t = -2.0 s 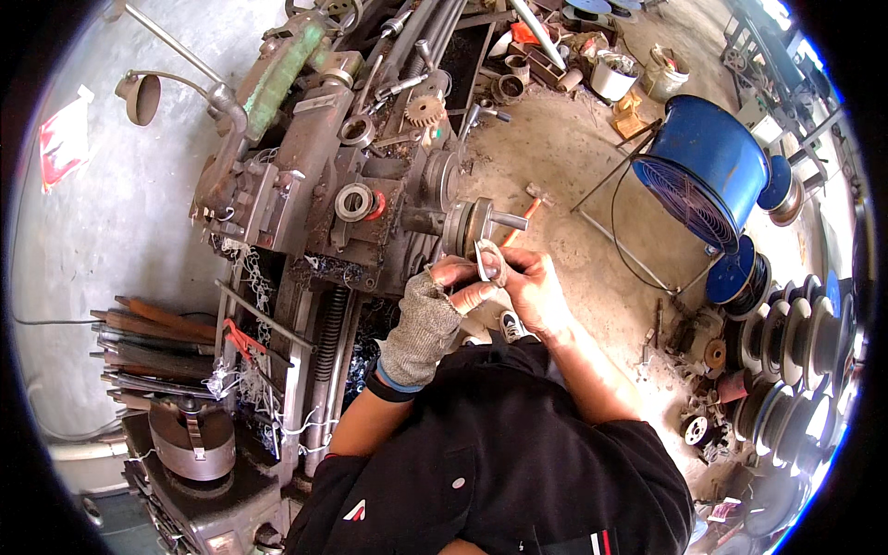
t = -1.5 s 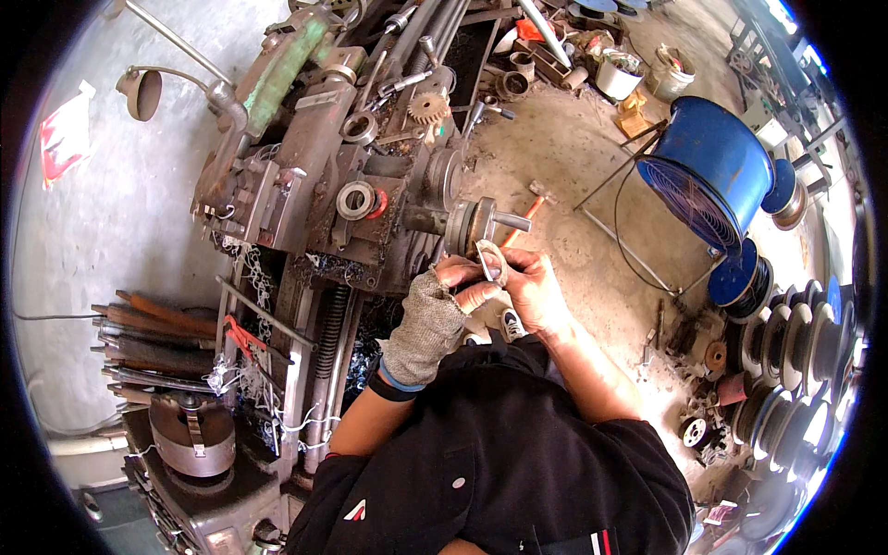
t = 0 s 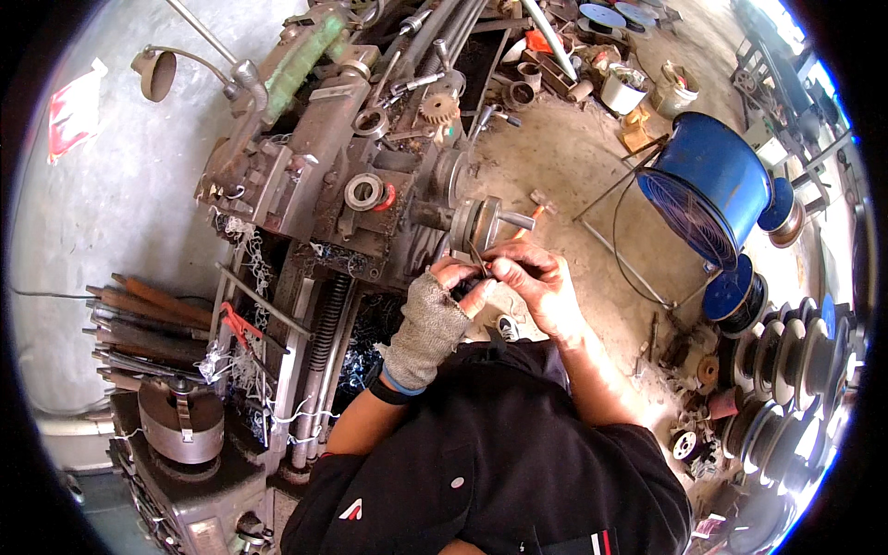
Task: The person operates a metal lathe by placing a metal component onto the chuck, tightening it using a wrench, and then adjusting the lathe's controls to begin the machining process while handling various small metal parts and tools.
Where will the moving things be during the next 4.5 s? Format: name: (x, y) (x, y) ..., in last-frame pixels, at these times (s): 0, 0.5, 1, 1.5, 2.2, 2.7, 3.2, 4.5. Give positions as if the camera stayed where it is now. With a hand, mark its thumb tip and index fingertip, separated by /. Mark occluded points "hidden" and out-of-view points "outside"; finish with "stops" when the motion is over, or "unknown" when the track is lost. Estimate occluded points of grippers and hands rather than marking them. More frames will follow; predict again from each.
shiny silver metal ring: (479, 259) (477, 264) (455, 227) (462, 230) (451, 234) (458, 233) (453, 249) (453, 248)
thin brownish metal washer: (481, 259) (480, 264) (458, 227) (464, 230) (447, 234) (449, 233) (450, 251) (463, 260)
left hand: (486, 285)/(482, 273) (487, 295)/(477, 278) (464, 259)/(457, 254) (471, 259)/(465, 251) (452, 253)/(445, 246) (453, 256)/(443, 246) (439, 253)/(439, 250) (427, 248)/(458, 248)
right hand: (495, 268)/(491, 259) (494, 282)/(487, 272) (469, 249)/(465, 236) (480, 250)/(474, 243) (471, 244)/(472, 240) (476, 244)/(476, 240) (475, 252)/(476, 247) (480, 257)/(482, 246)

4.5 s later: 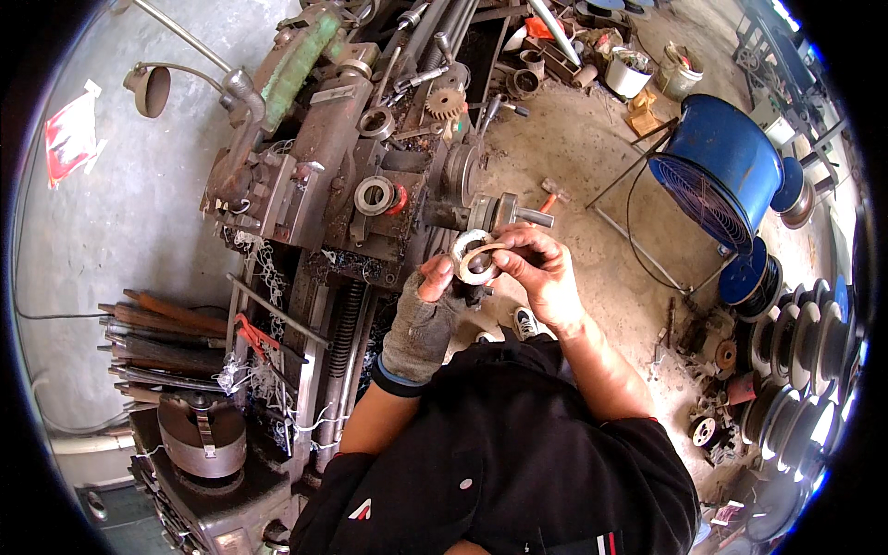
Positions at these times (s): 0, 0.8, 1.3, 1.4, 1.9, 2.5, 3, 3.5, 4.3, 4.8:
shiny silver metal ring: (472, 253) (466, 257) (474, 263) (470, 265) (460, 260) (427, 298) (421, 296) (436, 293) (431, 297) (439, 299)
thin brownish metal washer: (483, 264) (477, 266) (484, 262) (491, 261) (499, 242) (495, 217) (447, 242) (446, 281) stops
left hand: (445, 254)/(477, 251) (440, 263)/(475, 262) (454, 263)/(485, 267) (458, 267)/(479, 270) (447, 260)/(463, 264) (424, 308)/(435, 310) (408, 309)/(421, 309) (423, 307)/(421, 303) (428, 308)/(417, 291) (429, 313)/(422, 297)
right hand: (501, 260)/(502, 248) (506, 264)/(504, 255) (504, 256)/(502, 249) (507, 251)/(504, 243) (518, 238)/(517, 227) (514, 205)/(513, 202) (467, 233)/(456, 223) (468, 274)/(457, 267) (465, 297)/(458, 288) (470, 301)/(460, 292)

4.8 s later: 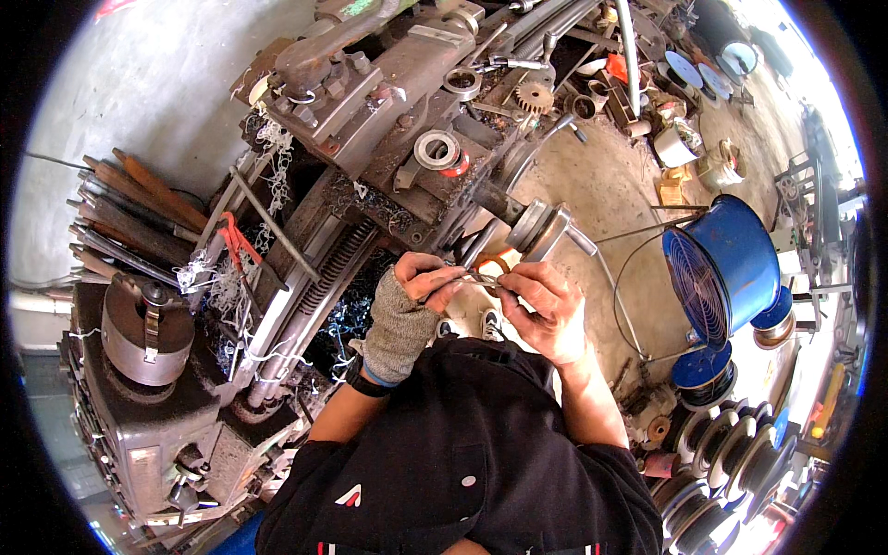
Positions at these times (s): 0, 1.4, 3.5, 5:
shiny silver metal ring: (476, 280) (478, 281) (443, 256) (501, 428)
left hand: (456, 289)/(459, 272) (464, 291)/(464, 277) (426, 262)/(421, 258) (498, 438)/(494, 438)
right hand: (505, 293)/(504, 283) (502, 294)/(504, 284) (524, 262)/(521, 254) (537, 346)/(538, 338)

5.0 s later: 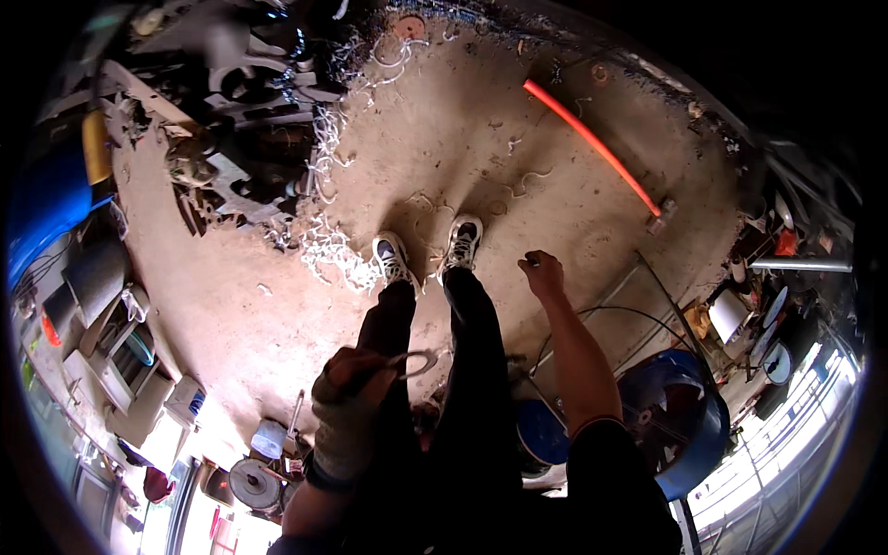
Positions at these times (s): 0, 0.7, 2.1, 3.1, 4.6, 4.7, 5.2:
shiny silver metal ring: (412, 364) (414, 305) outside hidden hidden hidden hidden
left hand: (388, 373)/(383, 368) (401, 313)/(398, 304) outside unknown
right hand: (520, 261)/(529, 254) (506, 215)/(514, 220) outside/(627, 542) unknown

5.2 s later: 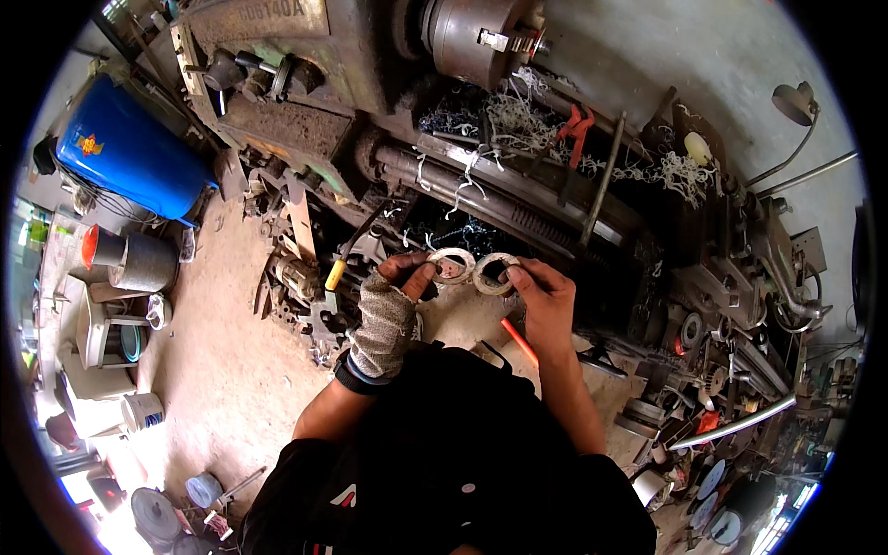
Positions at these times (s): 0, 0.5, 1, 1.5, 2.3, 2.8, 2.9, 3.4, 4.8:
shiny silver metal ring: (451, 265) (442, 278) (449, 281) (462, 282) (468, 287) (436, 276) (432, 279) (448, 289) (462, 280)
thin brownish metal washer: (495, 273) (479, 285) (464, 281) (469, 282) (475, 286) (492, 273) (491, 273) (459, 281) (447, 289)
left hand: (432, 269)/(431, 264) (426, 284)/(417, 274) (432, 289)/(419, 281) (443, 291)/(433, 283) (447, 297)/(444, 286) (418, 282)/(418, 277) (415, 282)/(415, 277) (426, 287)/(427, 282) (435, 289)/(443, 285)
right hand: (509, 272)/(506, 265) (489, 284)/(494, 275) (479, 281)/(479, 273) (485, 283)/(484, 275) (488, 286)/(488, 278) (509, 276)/(508, 269) (506, 275)/(508, 267) (481, 286)/(476, 268) (479, 284)/(480, 275)

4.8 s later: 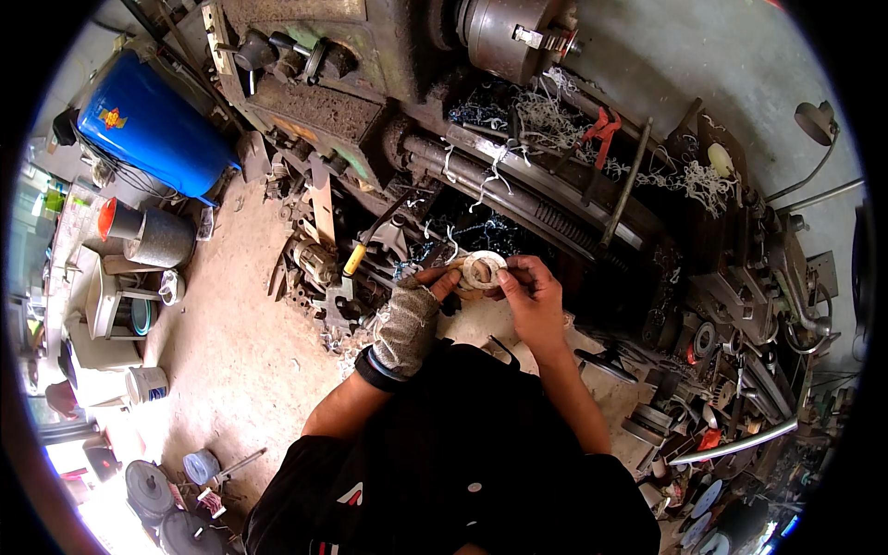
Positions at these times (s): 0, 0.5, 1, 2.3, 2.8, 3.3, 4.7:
shiny silver metal ring: (484, 269) (489, 266) (488, 271) (486, 274) (483, 275) (483, 279) (461, 263)
thin brownish metal washer: (469, 277) (472, 276) (471, 281) (472, 280) (474, 283) (475, 283) (497, 281)
left hand: (458, 276)/(466, 273) (460, 279)/(467, 274) (464, 283)/(468, 280) (461, 283)/(460, 283) (464, 283)/(466, 283) (465, 283)/(464, 280) (447, 261)/(453, 276)

